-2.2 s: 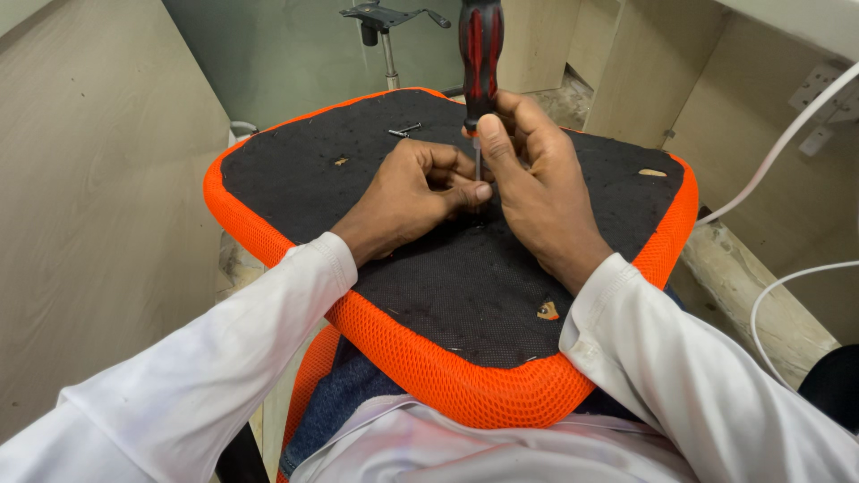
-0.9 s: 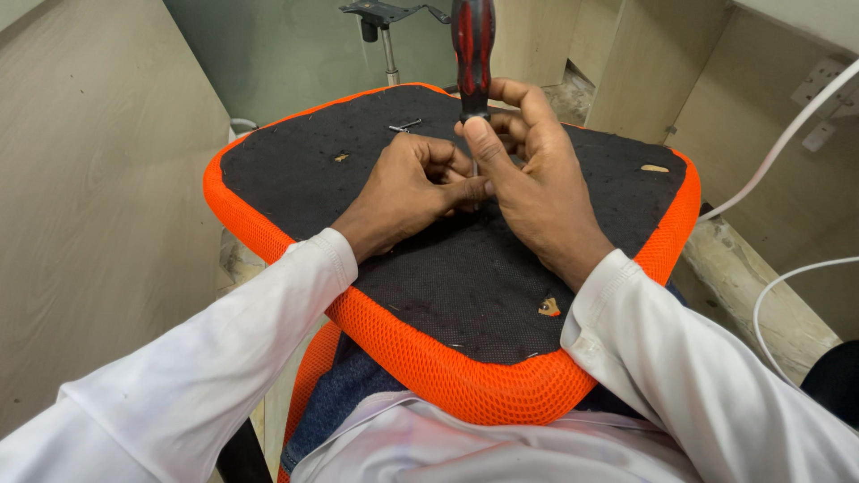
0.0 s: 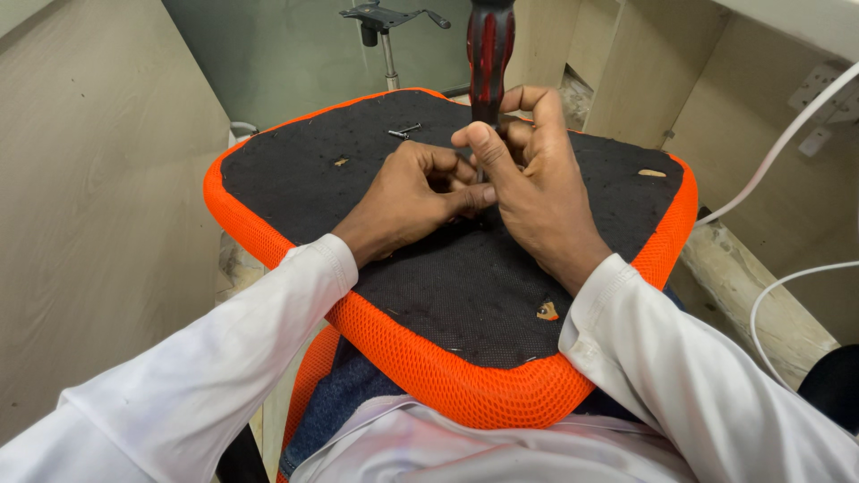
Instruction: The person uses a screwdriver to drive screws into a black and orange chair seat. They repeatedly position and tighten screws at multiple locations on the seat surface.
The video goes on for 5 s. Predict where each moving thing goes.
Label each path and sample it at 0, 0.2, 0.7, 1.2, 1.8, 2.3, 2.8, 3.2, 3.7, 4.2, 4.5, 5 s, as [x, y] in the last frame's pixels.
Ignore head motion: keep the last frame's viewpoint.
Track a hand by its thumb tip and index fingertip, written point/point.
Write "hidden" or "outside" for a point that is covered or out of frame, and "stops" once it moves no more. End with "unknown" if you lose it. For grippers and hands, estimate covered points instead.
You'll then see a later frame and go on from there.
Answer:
red and black screwdriver: [486, 91] [481, 90] [491, 92] [486, 93] [486, 92] [466, 95] [488, 91] [488, 92] [493, 94] [501, 94] [485, 92] [480, 92]
left hand: [492, 195]/[483, 196] [488, 188]/[490, 189] [490, 192]/[484, 192] [493, 197]/[473, 201] [492, 195]/[473, 202] [488, 184]/[486, 194] [491, 184]/[497, 184] [488, 191]/[478, 193] [488, 192]/[482, 189] [489, 195]/[488, 186] [489, 195]/[484, 192] [491, 189]/[492, 192]
right hand: [471, 127]/[494, 105] [489, 121]/[474, 105] [478, 126]/[494, 107] [471, 133]/[500, 101] [469, 135]/[491, 102] [480, 127]/[468, 105] [493, 124]/[495, 108] [476, 124]/[483, 95] [473, 131]/[471, 109] [466, 125]/[486, 102] [475, 125]/[500, 84] [486, 124]/[478, 100]

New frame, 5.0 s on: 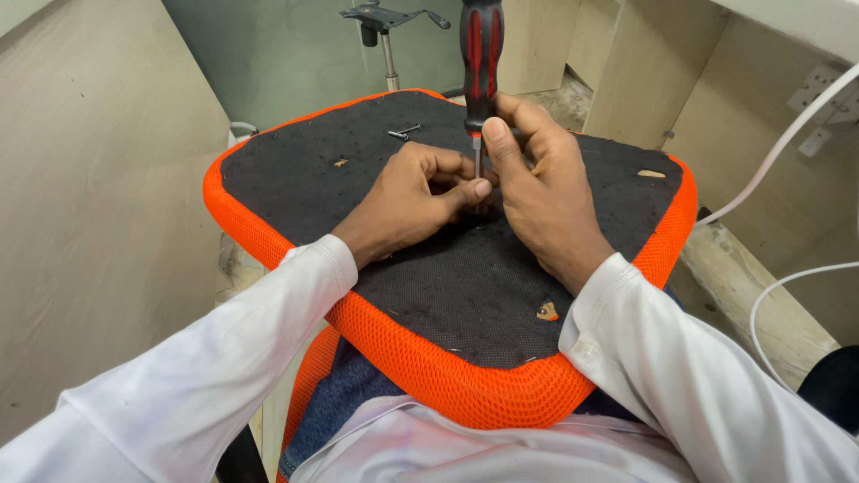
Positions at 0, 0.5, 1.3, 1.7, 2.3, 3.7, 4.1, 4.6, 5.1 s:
right hand: [486, 123]/[477, 99] [487, 119]/[483, 101] [482, 118]/[468, 96] [486, 125]/[500, 105] [475, 128]/[475, 96] [492, 116]/[477, 102] [475, 121]/[499, 102] [475, 129]/[504, 100] [476, 122]/[470, 107]

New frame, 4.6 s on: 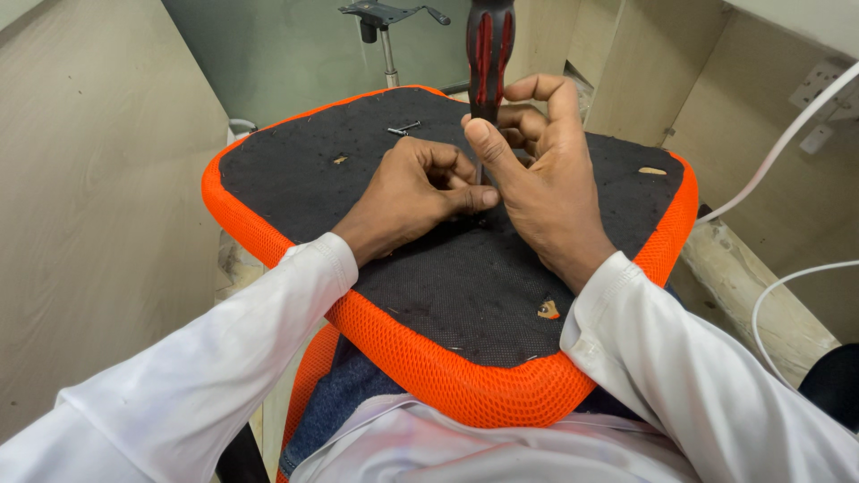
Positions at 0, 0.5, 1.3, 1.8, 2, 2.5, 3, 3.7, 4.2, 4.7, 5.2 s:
red and black screwdriver: [486, 89] [488, 86] [489, 85] [482, 86] [483, 86] [482, 85] [483, 84] [499, 86] [493, 87] [505, 91] [483, 88]
right hand: [477, 127]/[506, 98] [478, 120]/[471, 105] [471, 124]/[479, 90] [467, 132]/[474, 90] [478, 125]/[489, 82] [470, 135]/[510, 75] [472, 132]/[481, 94] [478, 124]/[497, 79] [475, 124]/[491, 94] [463, 132]/[487, 86] [482, 119]/[478, 94]

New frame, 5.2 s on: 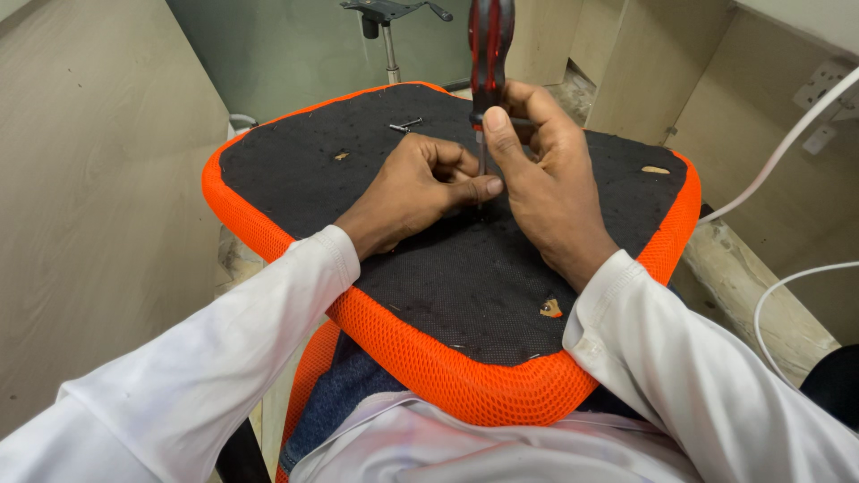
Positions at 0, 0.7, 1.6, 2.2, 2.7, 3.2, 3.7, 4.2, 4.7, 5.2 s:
right hand: [486, 115]/[482, 90] [471, 126]/[485, 103] [495, 106]/[482, 90] [502, 112]/[491, 98] [494, 113]/[495, 94] [488, 118]/[513, 92] [480, 120]/[482, 98] [476, 125]/[478, 99] [505, 107]/[472, 109] [505, 111]/[502, 99]

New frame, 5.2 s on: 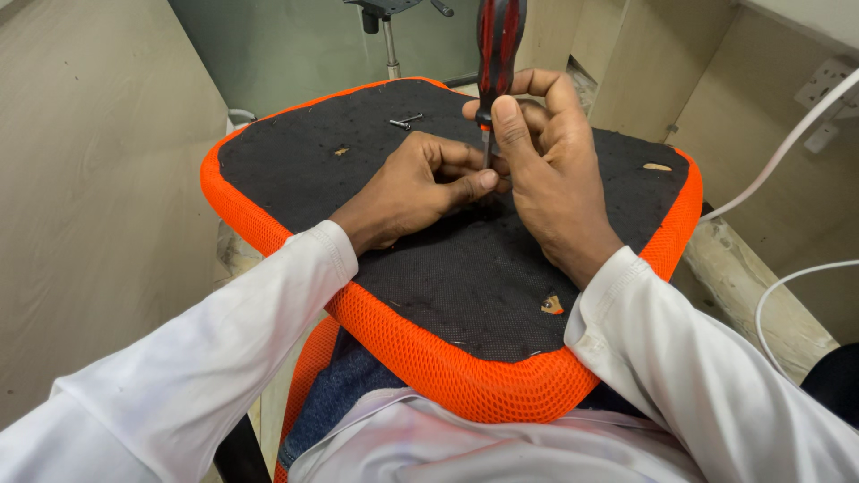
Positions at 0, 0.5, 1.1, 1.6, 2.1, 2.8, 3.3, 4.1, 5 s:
left hand: [494, 180]/[500, 181] [495, 182]/[489, 185] [491, 178]/[493, 178] [492, 184]/[481, 186] [494, 187]/[478, 190] [496, 182]/[482, 191] [497, 187]/[478, 191] [492, 179]/[494, 178] [494, 183]/[481, 187]
right hand: [505, 105]/[502, 94] [476, 114]/[492, 73] [499, 106]/[503, 85] [487, 113]/[502, 84] [472, 116]/[479, 92] [487, 108]/[498, 88] [484, 114]/[512, 81] [494, 105]/[497, 87] [479, 111]/[465, 91]

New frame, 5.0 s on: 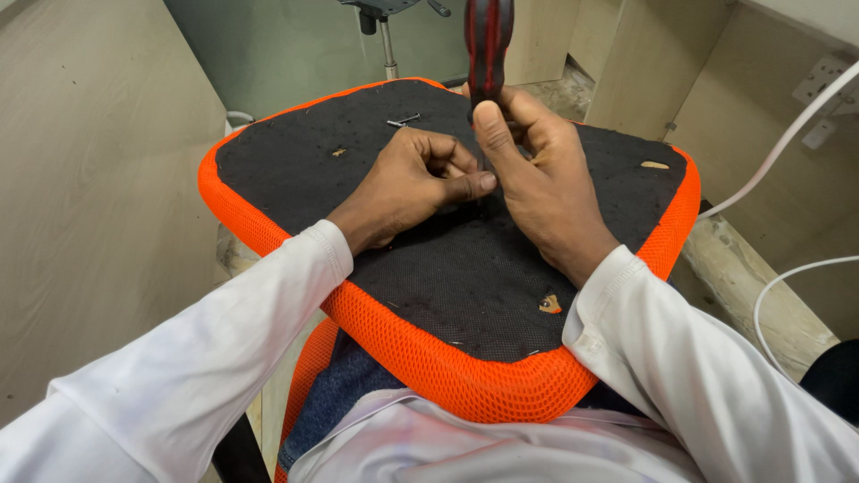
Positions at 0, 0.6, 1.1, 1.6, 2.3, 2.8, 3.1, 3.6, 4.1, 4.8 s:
left hand: [492, 184]/[479, 188] [492, 180]/[479, 186] [489, 176]/[491, 178] [489, 177]/[493, 176] [488, 175]/[491, 174] [490, 179]/[494, 176] [493, 185]/[482, 187] [491, 183]/[484, 185] [487, 183]/[487, 178] [493, 188]/[480, 186]
right hand: [477, 112]/[462, 92] [479, 115]/[469, 91] [502, 98]/[462, 102] [502, 101]/[475, 97] [496, 105]/[483, 89] [490, 108]/[485, 93] [473, 123]/[497, 86] [469, 124]/[471, 104] [494, 106]/[472, 95] [471, 119]/[483, 93]

